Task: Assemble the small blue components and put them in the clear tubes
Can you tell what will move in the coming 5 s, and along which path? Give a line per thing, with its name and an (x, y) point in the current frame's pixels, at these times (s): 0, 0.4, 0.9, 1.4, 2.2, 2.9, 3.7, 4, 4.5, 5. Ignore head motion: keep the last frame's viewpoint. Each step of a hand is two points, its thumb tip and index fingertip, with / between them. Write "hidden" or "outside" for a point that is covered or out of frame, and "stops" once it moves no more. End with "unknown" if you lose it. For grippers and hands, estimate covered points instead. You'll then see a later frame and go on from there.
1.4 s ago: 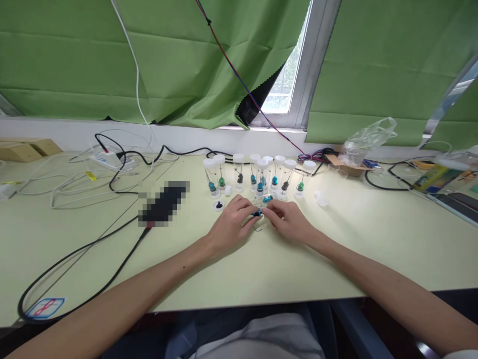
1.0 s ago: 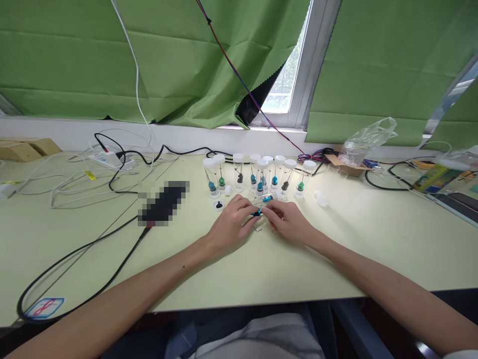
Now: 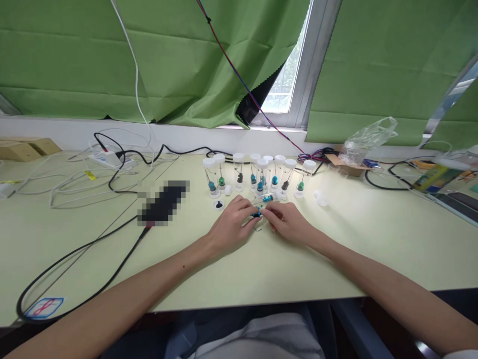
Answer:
right hand: (262, 209)/(271, 223) (261, 210)/(271, 224) (261, 210)/(271, 224) (263, 207)/(272, 225) (262, 211)/(263, 215) (263, 207)/(265, 217) (263, 207)/(273, 223) (262, 210)/(263, 216) (262, 211)/(265, 220) (261, 209)/(269, 223)

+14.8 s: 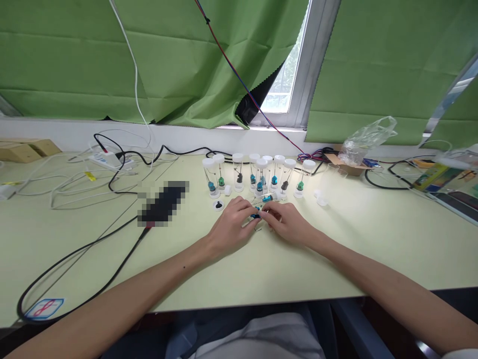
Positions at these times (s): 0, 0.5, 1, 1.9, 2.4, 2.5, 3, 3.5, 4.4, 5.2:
right hand: (261, 212)/(265, 221) (262, 210)/(269, 221) (261, 210)/(265, 220) (262, 210)/(265, 218) (262, 210)/(266, 220) (262, 209)/(270, 223) (262, 212)/(262, 215) (261, 215)/(260, 212) (261, 212)/(263, 220) (261, 213)/(264, 221)

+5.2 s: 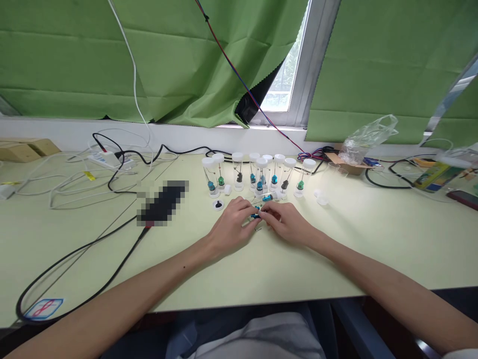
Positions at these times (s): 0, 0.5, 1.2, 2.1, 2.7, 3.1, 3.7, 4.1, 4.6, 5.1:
left hand: (259, 218)/(261, 219) (258, 217)/(261, 218) (258, 218)/(262, 219) (260, 218)/(261, 220) (259, 216)/(260, 217) (258, 215)/(260, 213) (258, 214)/(261, 211) (258, 215)/(261, 213) (256, 214)/(261, 207) (256, 214)/(262, 209)
right hand: (261, 212)/(264, 220) (260, 215)/(260, 218) (261, 216)/(260, 219) (261, 211)/(268, 224) (262, 210)/(266, 219) (261, 212)/(261, 208) (261, 212)/(261, 209) (261, 209)/(265, 218) (260, 213)/(264, 218) (260, 213)/(259, 210)

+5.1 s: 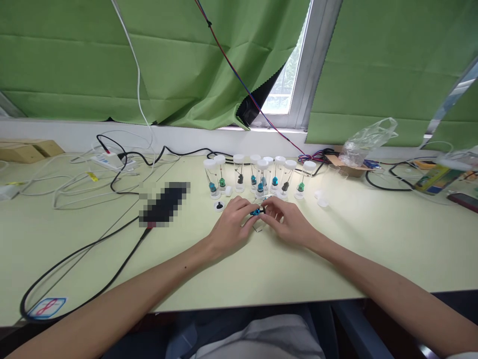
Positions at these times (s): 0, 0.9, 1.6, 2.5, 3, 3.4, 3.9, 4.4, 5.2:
right hand: (261, 215)/(260, 211) (262, 214)/(264, 215) (262, 213)/(264, 218) (260, 216)/(262, 213) (262, 211)/(267, 219) (263, 210)/(273, 224) (261, 216)/(264, 217) (259, 218)/(263, 215) (263, 213)/(268, 219)

